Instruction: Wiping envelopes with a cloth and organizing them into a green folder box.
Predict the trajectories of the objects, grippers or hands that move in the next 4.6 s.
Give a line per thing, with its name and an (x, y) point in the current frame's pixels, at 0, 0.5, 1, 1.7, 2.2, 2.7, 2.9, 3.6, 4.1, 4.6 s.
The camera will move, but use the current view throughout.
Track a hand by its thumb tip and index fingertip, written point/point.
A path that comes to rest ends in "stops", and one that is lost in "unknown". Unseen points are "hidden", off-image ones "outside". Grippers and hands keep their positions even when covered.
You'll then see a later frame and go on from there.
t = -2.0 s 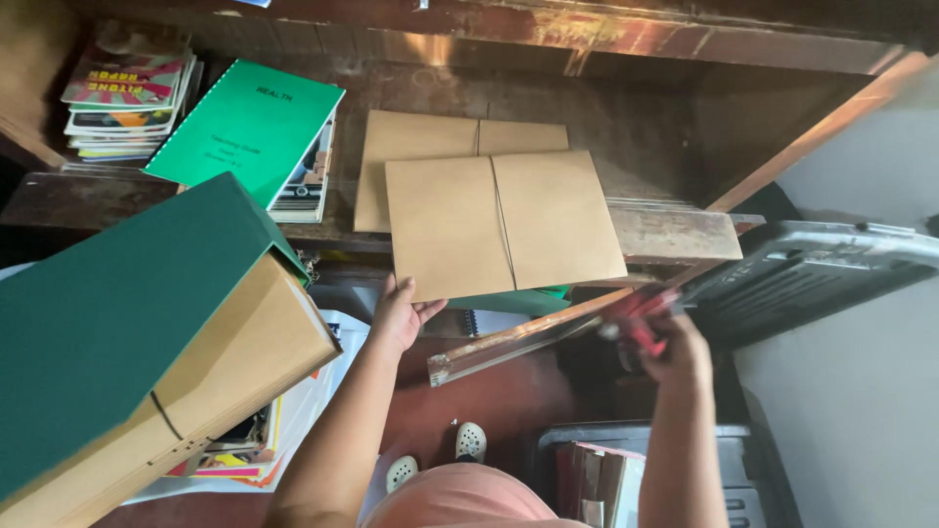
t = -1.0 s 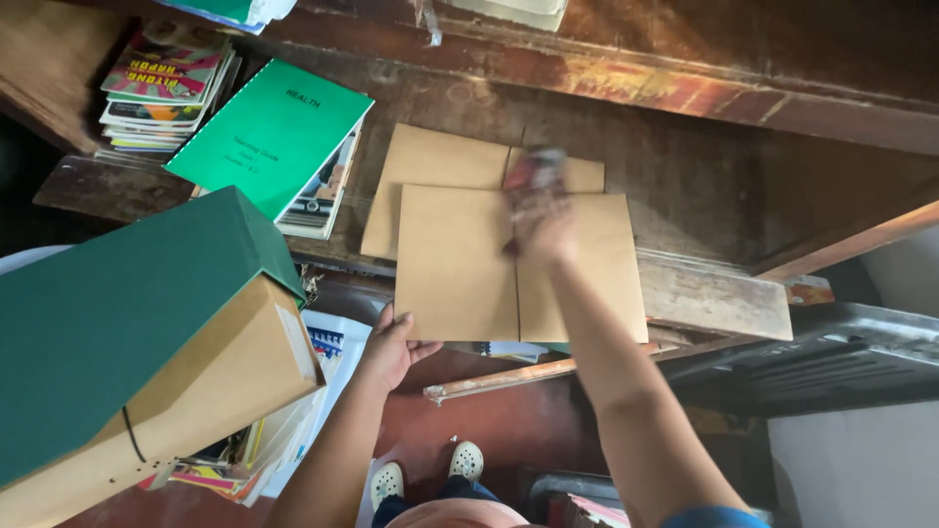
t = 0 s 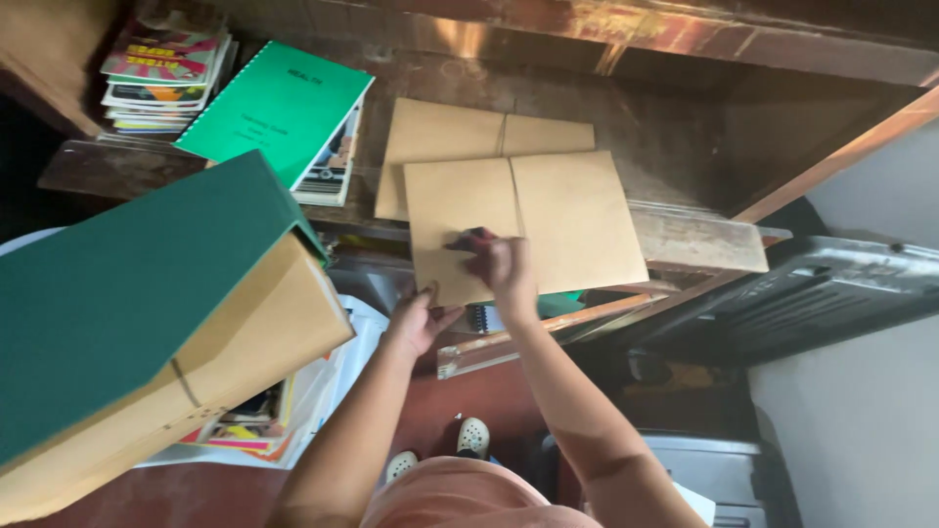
red and black cloth: (472, 242) (463, 173) (483, 171) (499, 301) (508, 218) (602, 189) (548, 239) (653, 306) (626, 404) (679, 441)
brown envelope with elastic cord: (522, 226) (505, 251) (502, 253) (499, 250) (501, 246) (504, 242) (509, 240) (525, 274) (462, 400) (465, 463)
left hand: (431, 281)/(426, 274) (412, 314)/(403, 299) (406, 310)/(402, 295) (402, 295)/(395, 288) (402, 295)/(395, 287) (402, 293)/(395, 285) (406, 294)/(397, 287) (414, 313)/(394, 289) (348, 429)/(328, 391) (344, 480)/(333, 426)
right hand: (498, 247)/(489, 247) (438, 213)/(445, 187) (450, 210)/(462, 182) (528, 305)/(525, 308) (497, 255)/(491, 231) (569, 216)/(584, 187) (540, 282)/(541, 248) (647, 312)/(653, 302) (627, 409)/(636, 394) (680, 451)/(683, 435)

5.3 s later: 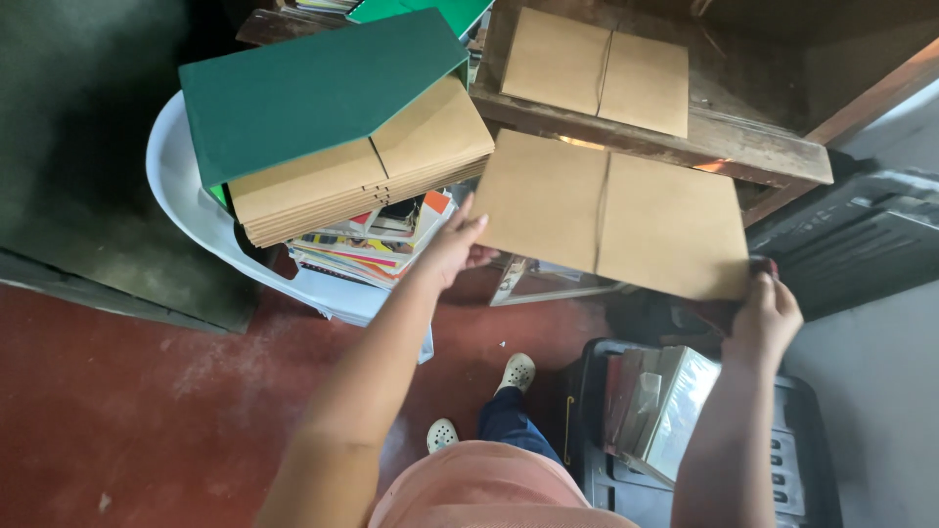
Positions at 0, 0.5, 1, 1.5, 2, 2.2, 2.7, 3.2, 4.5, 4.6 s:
red and black cloth: (748, 282) (711, 241) (518, 170) (528, 197) (502, 143) (495, 140) (570, 184) (684, 166) (684, 123) (676, 100)
brown envelope with elastic cord: (606, 214) (546, 198) (369, 175) (362, 175) (357, 153) stops
brown envelope with elastic cord: (600, 72) (600, 72) (600, 72) (600, 72) (600, 72) (600, 72) (600, 72) (600, 72) (598, 131) (592, 138)
left hand: (483, 218)/(470, 196) (424, 261)/(403, 230) (278, 257)/(249, 247) (301, 286)/(237, 265) (286, 224)/(245, 209) (281, 215)/(238, 207) (337, 225)/(331, 233) (533, 161)/(528, 155) (531, 153)/(505, 158) (527, 161)/(500, 170)
right hand: (768, 278)/(760, 273) (723, 235)/(719, 224) (522, 155)/(524, 151) (528, 188)/(538, 178) (495, 148)/(503, 139) (488, 142)/(496, 129) (587, 168)/(585, 164) (712, 153)/(699, 157) (697, 123)/(694, 125) (687, 98)/(677, 92)

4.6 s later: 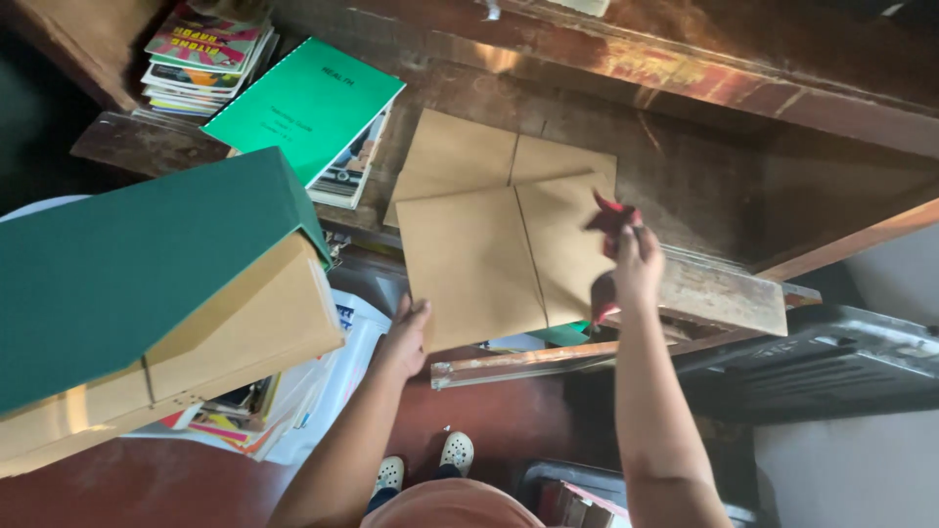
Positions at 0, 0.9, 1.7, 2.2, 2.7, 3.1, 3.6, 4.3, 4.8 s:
red and black cloth: (613, 232) (407, 242) (456, 300) (548, 301) (517, 226) (583, 189) (534, 277) (641, 398) (894, 403)
brown envelope with elastic cord: (518, 260) (511, 273) (504, 269) (507, 271) (504, 270) (502, 273) (507, 267) (535, 309) (734, 277)
left hand: (430, 297)/(408, 293) (389, 305)/(419, 308) (409, 302)/(428, 304) (426, 309)/(412, 300) (414, 309)/(400, 300) (412, 310)/(402, 301) (416, 306)/(407, 302) (431, 339)/(399, 306) (542, 351)/(551, 304)
right hand: (626, 232)/(617, 222) (416, 280)/(420, 248) (458, 349)/(458, 323) (556, 295)/(537, 285) (494, 261)/(500, 231) (552, 219)/(566, 194) (514, 310)/(525, 294) (672, 340)/(671, 342) (878, 372)/(897, 389)

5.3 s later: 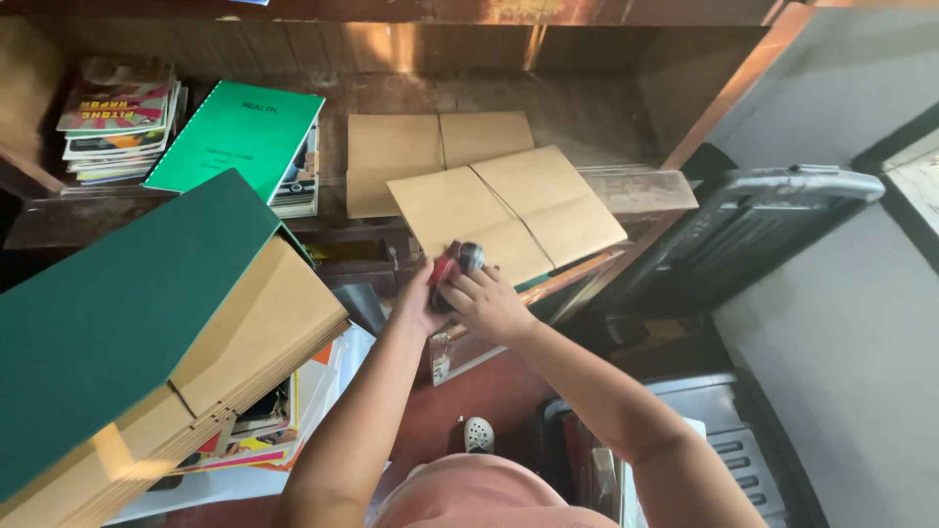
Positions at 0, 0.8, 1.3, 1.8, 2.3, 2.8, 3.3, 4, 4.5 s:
red and black cloth: (456, 270) (376, 208) (466, 166) (460, 177) (560, 171) (525, 229) (598, 287) (570, 157) (388, 277)
brown envelope with elastic cord: (508, 220) (486, 233) (485, 231) (477, 235) (476, 232) (473, 237) (478, 252) (516, 84) (482, 240)
left hand: (425, 255)/(448, 263) (412, 288)/(406, 281) (404, 283)/(401, 276) (398, 280)/(391, 276) (403, 268)/(389, 277) (394, 278)/(378, 281) (385, 305)/(373, 304) (454, 232)/(462, 238) (377, 289)/(399, 292)
right hand: (447, 307)/(443, 289) (400, 235)/(386, 216) (473, 182)/(485, 168) (468, 195)/(456, 179) (545, 194)/(554, 169) (518, 265)/(521, 234) (611, 231)/(612, 243) (551, 195)/(558, 175) (413, 320)/(404, 284)

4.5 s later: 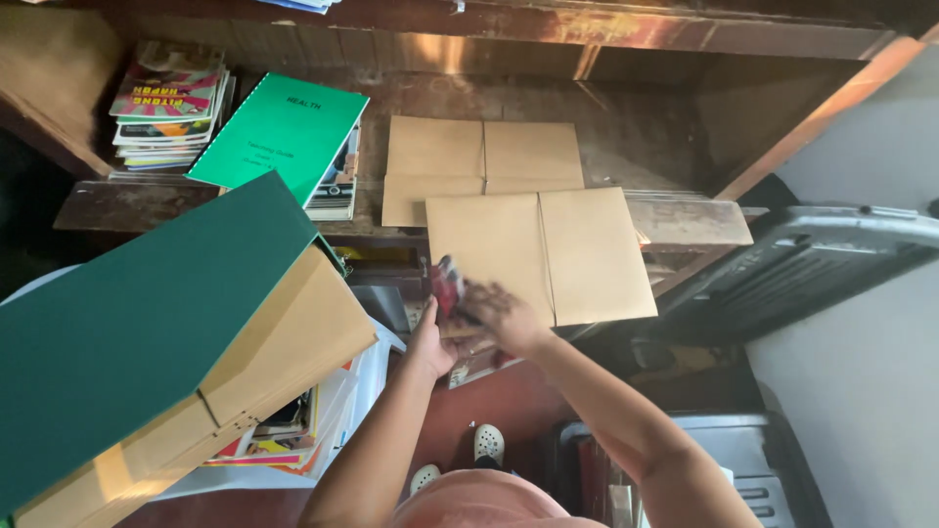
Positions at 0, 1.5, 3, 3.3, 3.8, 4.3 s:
red and black cloth: (449, 289) (494, 240) (600, 190) (627, 238) (653, 322) (662, 392)
brown envelope with elastic cord: (541, 258) (521, 249) (530, 251) (531, 282) (505, 376) (480, 483)
left hand: (431, 296)/(450, 300) (428, 304)/(424, 300) (429, 305)/(430, 301) (424, 326)/(425, 322) (377, 424)/(388, 398) (344, 515)/(357, 471)
right hand: (470, 336)/(463, 297) (506, 262)/(496, 233) (588, 217)/(606, 189) (619, 266)/(630, 246) (670, 310)/(666, 310) (685, 364)/(681, 355)

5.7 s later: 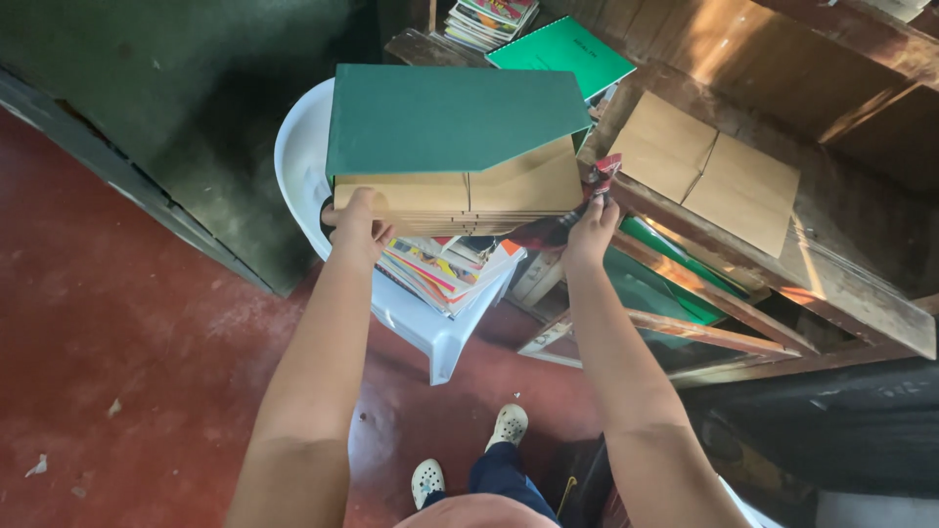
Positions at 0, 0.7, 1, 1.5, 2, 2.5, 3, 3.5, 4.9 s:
red and black cloth: (594, 191) (654, 327) (726, 317) (815, 312) (843, 296) (824, 287) (768, 275) (701, 249) (605, 212)
brown envelope with elastic cord: (701, 170) (701, 170) (701, 170) (701, 170) (717, 196) (731, 219) (695, 232) (673, 237) (654, 240)
left hand: (368, 190)/(333, 205) (473, 318)/(474, 304) (568, 312)/(580, 287) (624, 213)/(612, 201) (631, 203)/(600, 167) (636, 230)/(617, 220) (615, 249)/(573, 247) (585, 269)/(569, 260) (562, 277)/(551, 267)
right hand: (604, 195)/(607, 193) (687, 326)/(672, 316) (746, 319)/(745, 307) (825, 323)/(851, 319) (834, 310)/(863, 288) (824, 291)/(848, 288) (750, 283)/(780, 263) (666, 274)/(687, 244) (589, 245)/(596, 215)

